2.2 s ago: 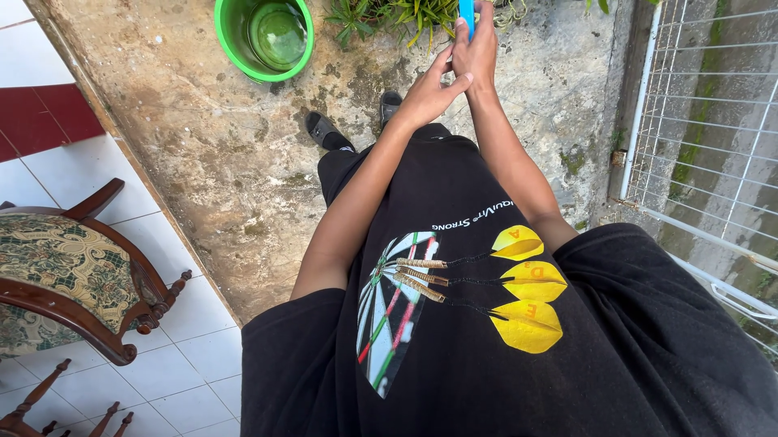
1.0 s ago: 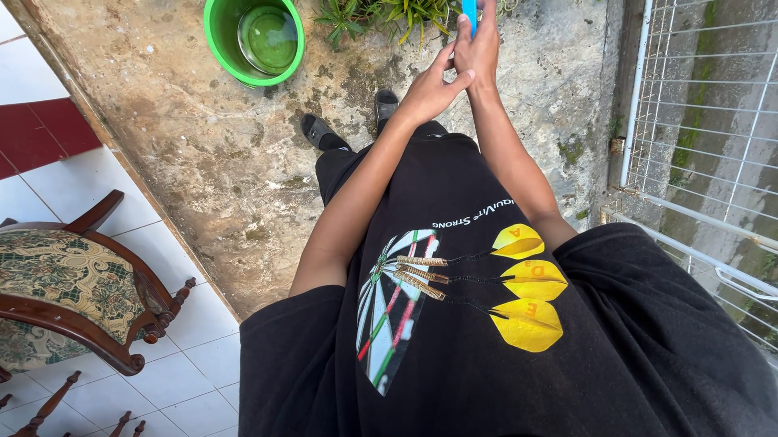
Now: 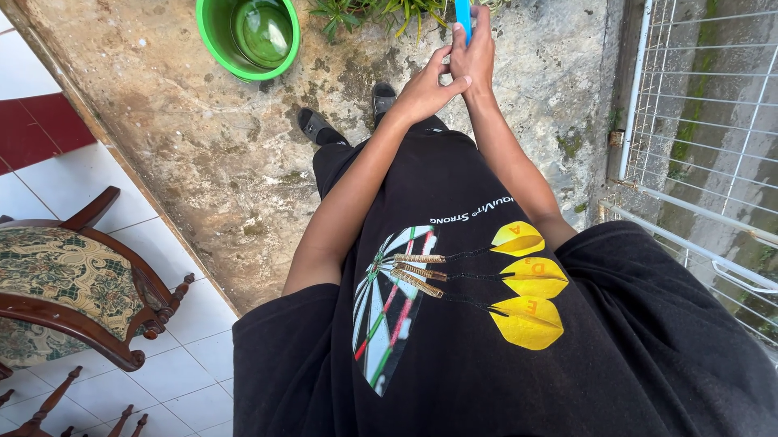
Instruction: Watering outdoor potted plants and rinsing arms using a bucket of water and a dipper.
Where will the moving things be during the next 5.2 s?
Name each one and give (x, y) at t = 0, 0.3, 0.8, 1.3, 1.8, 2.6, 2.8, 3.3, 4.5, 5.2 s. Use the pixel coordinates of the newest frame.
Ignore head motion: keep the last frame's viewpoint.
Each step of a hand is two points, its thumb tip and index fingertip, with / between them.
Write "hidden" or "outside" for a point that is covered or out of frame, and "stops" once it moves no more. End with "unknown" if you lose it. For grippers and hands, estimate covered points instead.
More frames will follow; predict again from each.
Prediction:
blue plastic dipper: (463, 13) (456, 18) (451, 21) (446, 22) (442, 21) (438, 11) (437, 8) (435, 2) outside (440, 15)
left hand: (470, 81)/(448, 42) (466, 86)/(445, 49) (462, 87)/(441, 52) (459, 87)/(438, 53) (456, 85)/(433, 52) (451, 70)/(426, 34) (450, 67)/(424, 31) (445, 58)/(418, 24) (443, 55)/(419, 25) (453, 73)/(433, 47)
right hand: (459, 23)/(471, 9) (453, 29)/(463, 16) (448, 31)/(457, 19) (443, 32)/(452, 19) (439, 29)/(449, 14) (432, 12)/outside (430, 8)/outside outside outside (434, 17)/outside

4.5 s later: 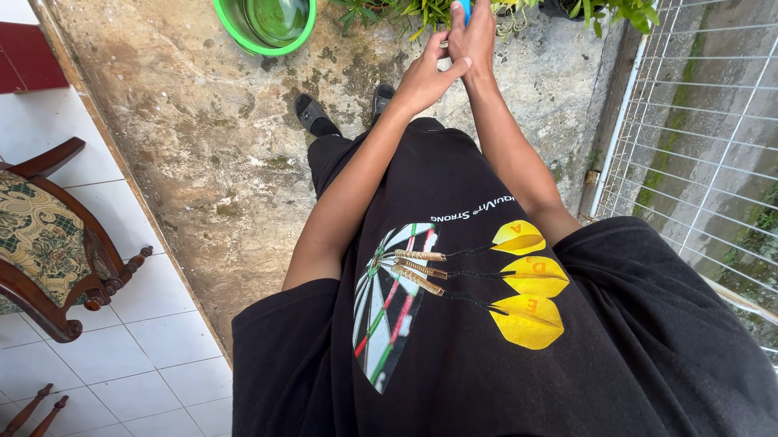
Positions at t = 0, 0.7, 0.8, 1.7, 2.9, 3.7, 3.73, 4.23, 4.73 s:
blue plastic dipper: (466, 6) (469, 25) (469, 26) (469, 28) (469, 2) outside outside (528, 1) (539, 22)
left hand: (469, 62)/(449, 30) (474, 81)/(457, 55) (474, 84)/(458, 58) (476, 87)/(458, 64) (477, 59)/(458, 34) (497, 32)/(477, 7) (500, 33)/(480, 7) (525, 62)/(508, 41) (531, 78)/(516, 57)
right hand: (458, 2)/outside (464, 25)/(477, 11) (464, 28)/(477, 12) (465, 33)/(477, 17) (463, 1)/outside outside outside (524, 8)/outside (535, 26)/(549, 14)

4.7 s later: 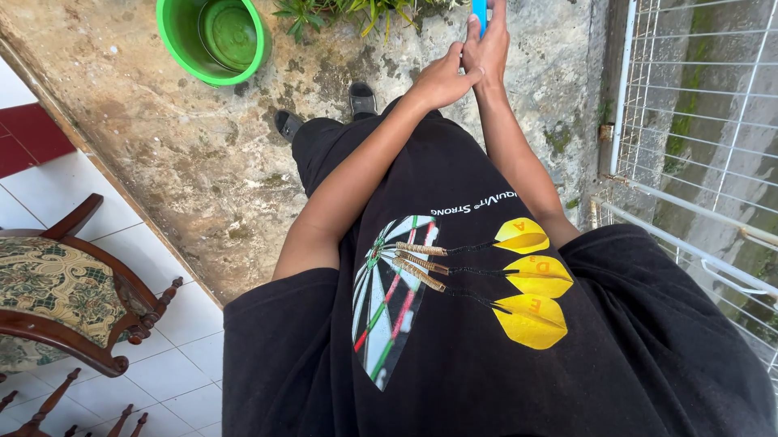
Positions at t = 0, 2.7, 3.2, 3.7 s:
left hand: (481, 74)/(464, 52) (458, 67)/(452, 42) (471, 39)/(461, 10) (498, 62)/(488, 32)

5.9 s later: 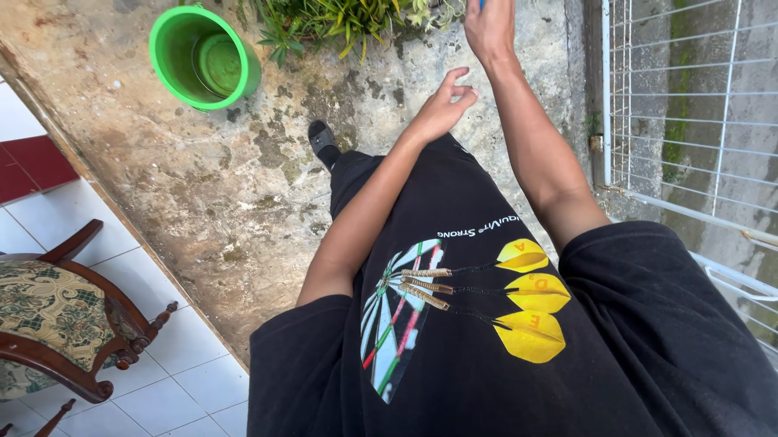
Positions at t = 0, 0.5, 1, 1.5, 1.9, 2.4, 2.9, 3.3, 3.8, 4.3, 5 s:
blue plastic dipper: hidden hidden hidden (476, 13) (478, 3) outside (462, 6) (471, 14) (471, 8) (460, 9) (473, 22)
left hand: (476, 91)/(466, 67) (466, 88)/(455, 64) (458, 86)/(446, 63) (474, 70)/(460, 53) (479, 26)/(462, 2) (467, 37)/(450, 11) (470, 74)/(452, 37) (478, 83)/(459, 42) (477, 72)/(457, 31) (467, 67)/(445, 29) (477, 80)/(456, 42)

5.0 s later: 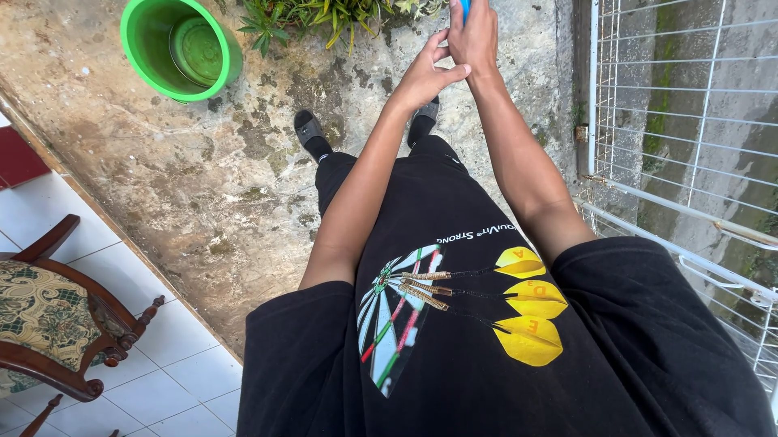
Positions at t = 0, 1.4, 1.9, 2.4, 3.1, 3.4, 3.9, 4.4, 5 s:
blue plastic dipper: (464, 6) hidden (450, 29) (433, 38) (437, 11) outside outside outside outside
left hand: (469, 69)/(447, 27) (456, 65)/(436, 36) (459, 91)/(442, 60) (450, 99)/(431, 72) (451, 87)/(436, 64) (462, 90)/(449, 64) (464, 100)/(454, 86) (452, 91)/(435, 79) (456, 86)/(444, 65)
right hand: (455, 0)/(464, 0) outside/(445, 1) (447, 36)/(457, 21) (433, 50)/(441, 37) (428, 7)/(439, 7) outside (457, 34)/(468, 23) (436, 22)/(445, 9) outside

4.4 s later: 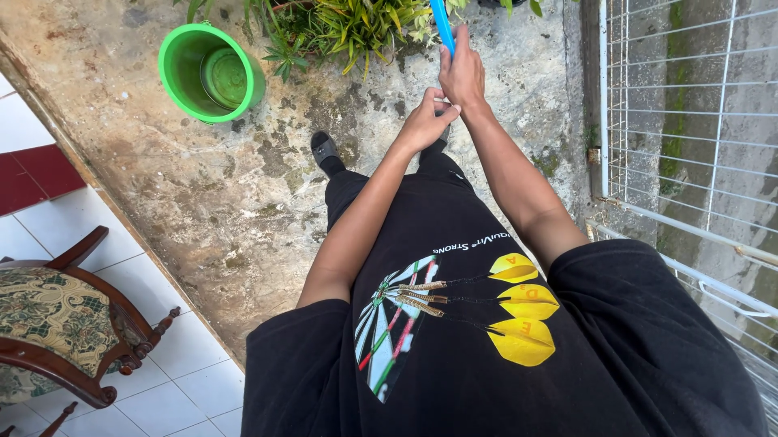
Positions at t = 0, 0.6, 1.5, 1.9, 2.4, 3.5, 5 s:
blue plastic dipper: (440, 18) outside (457, 22) (443, 12) (458, 3) (433, 28) (442, 5)
left hand: (459, 109)/(443, 98) (463, 104)/(451, 85) (470, 118)/(456, 106) (457, 106)/(443, 88) (460, 107)/(448, 83) (444, 124)/(434, 104) (437, 112)/(426, 92)
right hand: (444, 46)/(453, 34) (451, 0)/outside (457, 51)/(469, 37) (443, 30)/(454, 16) (452, 8)/outside (432, 38)/(441, 18) (436, 9)/outside

